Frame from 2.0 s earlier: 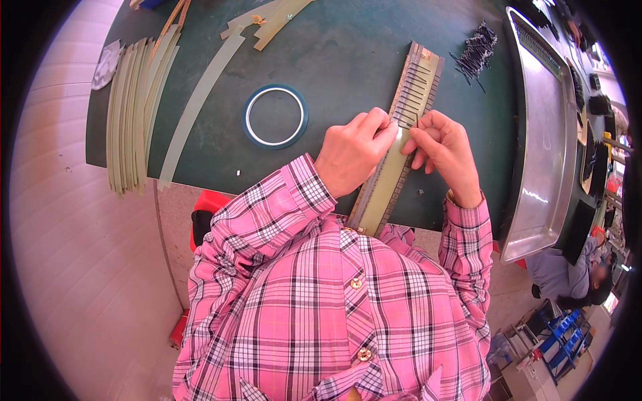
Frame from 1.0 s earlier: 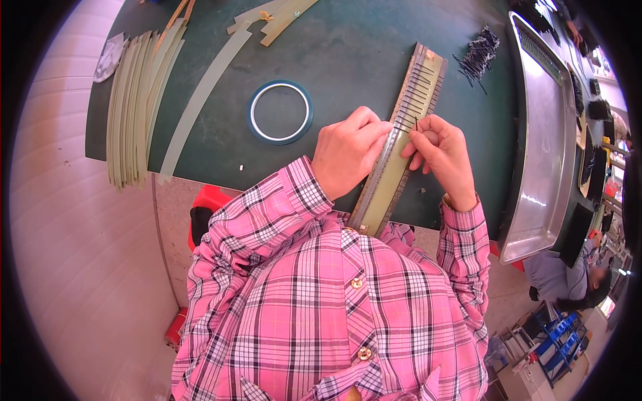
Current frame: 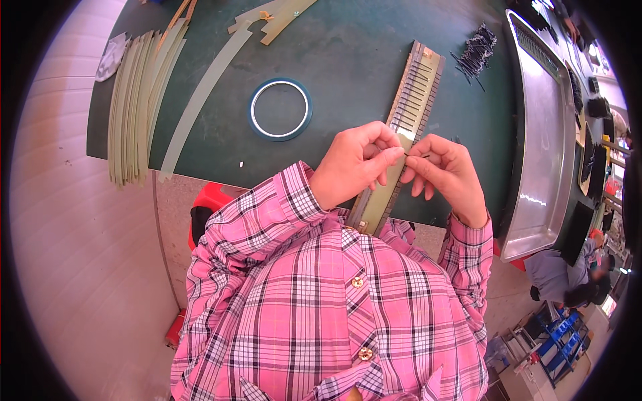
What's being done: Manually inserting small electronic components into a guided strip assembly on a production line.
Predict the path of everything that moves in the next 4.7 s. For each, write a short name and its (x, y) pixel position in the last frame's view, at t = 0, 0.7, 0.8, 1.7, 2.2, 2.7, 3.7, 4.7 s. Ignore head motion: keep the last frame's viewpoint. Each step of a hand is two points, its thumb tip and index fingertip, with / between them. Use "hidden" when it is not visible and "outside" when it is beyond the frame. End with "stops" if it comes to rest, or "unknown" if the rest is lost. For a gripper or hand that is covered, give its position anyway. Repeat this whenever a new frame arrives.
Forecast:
thin black component pin: (406, 153) (399, 132) (398, 133) (400, 131) (400, 131) (400, 131) hidden hidden
thin black component pin: hidden hidden hidden (398, 155) (397, 137) (402, 136) (403, 113) (403, 113)
left hand: (399, 154)/(396, 150) (379, 138)/(386, 129) (378, 141)/(387, 129) (388, 155)/(384, 154) (377, 143)/(383, 132) (382, 151)/(397, 134) (427, 139)/(447, 124) (420, 137)/(427, 112)
right hand: (411, 157)/(410, 162) (409, 137)/(407, 142) (408, 136)/(406, 142) (409, 153)/(406, 153) (407, 140)/(406, 146) (411, 138)/(410, 143) (508, 71)/(512, 70) (494, 87)/(499, 88)

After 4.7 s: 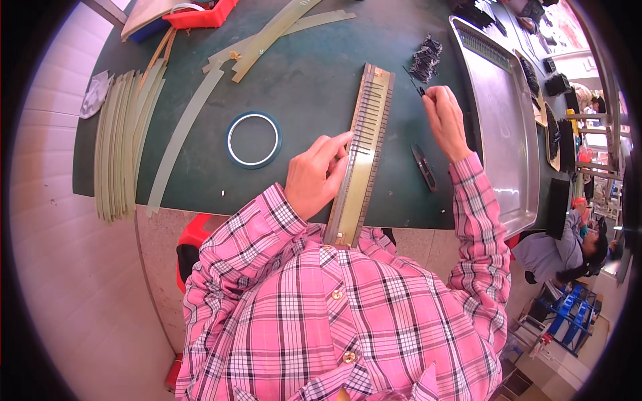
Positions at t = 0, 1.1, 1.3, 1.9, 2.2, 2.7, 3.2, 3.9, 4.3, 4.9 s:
small bunch of black component pins: (420, 90) (351, 165) (351, 171) (345, 171) (345, 143) (340, 142) (347, 146) (339, 156) (339, 145) (346, 151)
left hand: (347, 160)/(349, 138) (351, 169)/(349, 167) (343, 177)/(345, 174) (332, 175)/(333, 174) (323, 156)/(323, 151) (316, 158)/(321, 147) (318, 160)/(321, 146) (325, 164)/(327, 163) (316, 160)/(319, 151) (317, 165)/(320, 152)
right hand: (424, 97)/(429, 96) (354, 175)/(360, 174) (354, 178)/(359, 178) (346, 177)/(344, 177) (345, 151)/(346, 151) (341, 150)/(343, 150) (346, 153)/(348, 153) (339, 161)/(339, 162) (339, 150)/(341, 152) (344, 157)/(345, 157)

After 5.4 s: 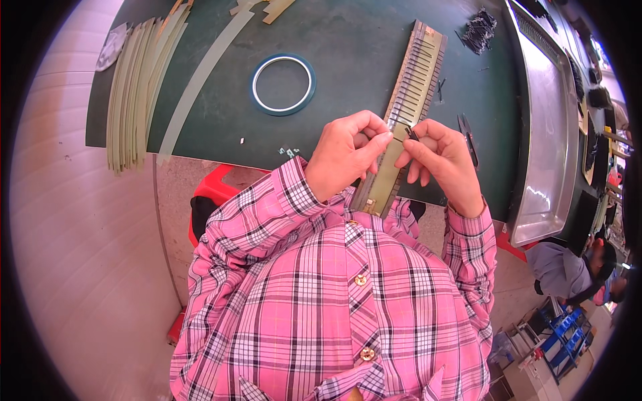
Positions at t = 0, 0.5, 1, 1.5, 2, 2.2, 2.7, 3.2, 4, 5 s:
small bunch of black component pins: (411, 133) (411, 122) (415, 139) (406, 152) (407, 143) (406, 130) (402, 126) (414, 137) (401, 129) (395, 148)
left hand: (389, 138)/(389, 135) (380, 134)/(389, 122) (383, 139)/(385, 121) (402, 154)/(397, 153) (391, 145)/(389, 145) (384, 132)/(381, 128) (377, 139)/(384, 126) (382, 146)/(390, 127) (374, 142)/(380, 128) (375, 152)/(374, 153)
right hand: (409, 140)/(406, 143) (409, 128)/(408, 132) (413, 144)/(421, 143) (407, 160)/(411, 159) (414, 151)/(411, 151) (409, 138)/(407, 141) (406, 134)/(405, 137) (418, 145)/(417, 146) (405, 138)/(405, 141) (396, 155)/(398, 158)

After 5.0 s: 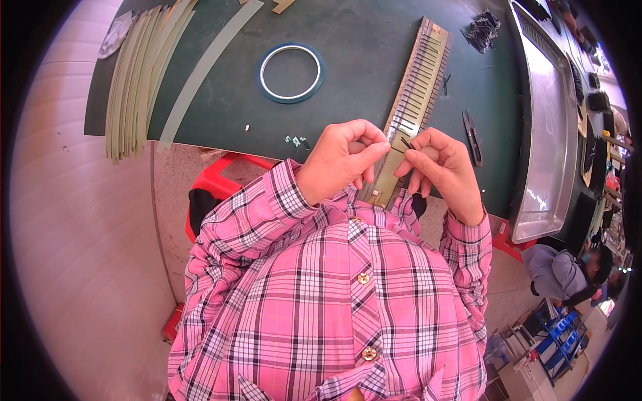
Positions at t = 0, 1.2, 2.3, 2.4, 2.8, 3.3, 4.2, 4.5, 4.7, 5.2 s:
left hand: (387, 147)/(385, 147) (396, 151)/(394, 148) (380, 148)/(393, 133) (380, 151)/(396, 135) (384, 142)/(396, 128) (381, 147)/(392, 136) (436, 152)/(439, 141) (431, 150)/(427, 148) (425, 144)/(423, 141) (411, 143)/(425, 131)
right hand: (409, 150)/(410, 154) (411, 155)/(412, 161) (408, 139)/(409, 144) (409, 138)/(410, 143) (426, 147)/(426, 154) (410, 143)/(411, 148) (450, 160)/(453, 164) (454, 155)/(455, 161) (451, 148)/(451, 153) (439, 138)/(439, 142)

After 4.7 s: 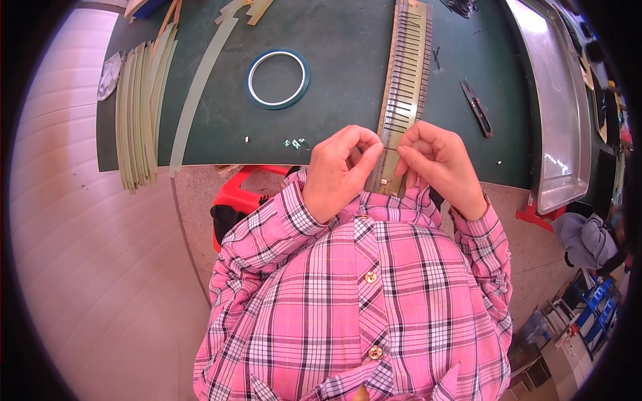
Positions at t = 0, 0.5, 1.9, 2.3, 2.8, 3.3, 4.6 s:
left hand: (377, 150)/(375, 148) (366, 151)/(377, 136) (402, 123)/(394, 115) (424, 174)/(426, 150) (417, 218)/(441, 173) (412, 196)/(427, 145) (372, 148)/(373, 145)
right hand: (403, 149)/(405, 154) (397, 139)/(399, 143) (459, 93)/(460, 86) (491, 38)/(499, 39) (523, 14)/(526, 14) (512, 24)/(516, 22) (383, 158)/(389, 155)

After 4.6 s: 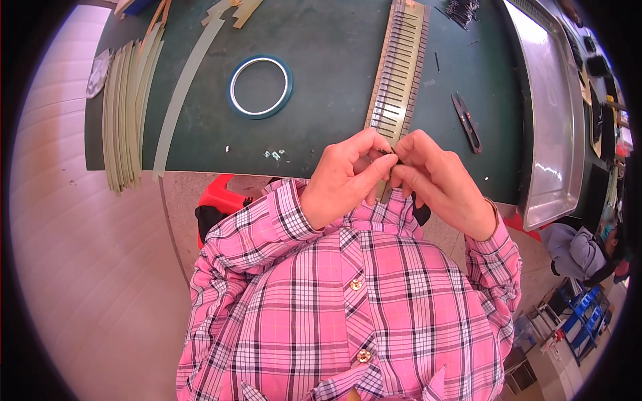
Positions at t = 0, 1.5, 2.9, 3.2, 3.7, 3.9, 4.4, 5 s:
small bunch of black component pins: (391, 151) (385, 148) (381, 162) (378, 152) (381, 144) (381, 145) (374, 172) (378, 156)
left hand: (392, 160)/(391, 157) (350, 161)/(353, 149) (365, 166)/(367, 151) (359, 163)/(358, 158) (352, 161)/(358, 149) (350, 165)/(364, 149) (360, 177)/(363, 164) (350, 167)/(349, 159)
right hand: (402, 170)/(408, 167) (386, 156)/(387, 157) (391, 164)/(390, 164) (382, 161)/(382, 162) (386, 154)/(388, 154) (386, 155)/(388, 155) (379, 178)/(379, 177) (377, 164)/(377, 165)

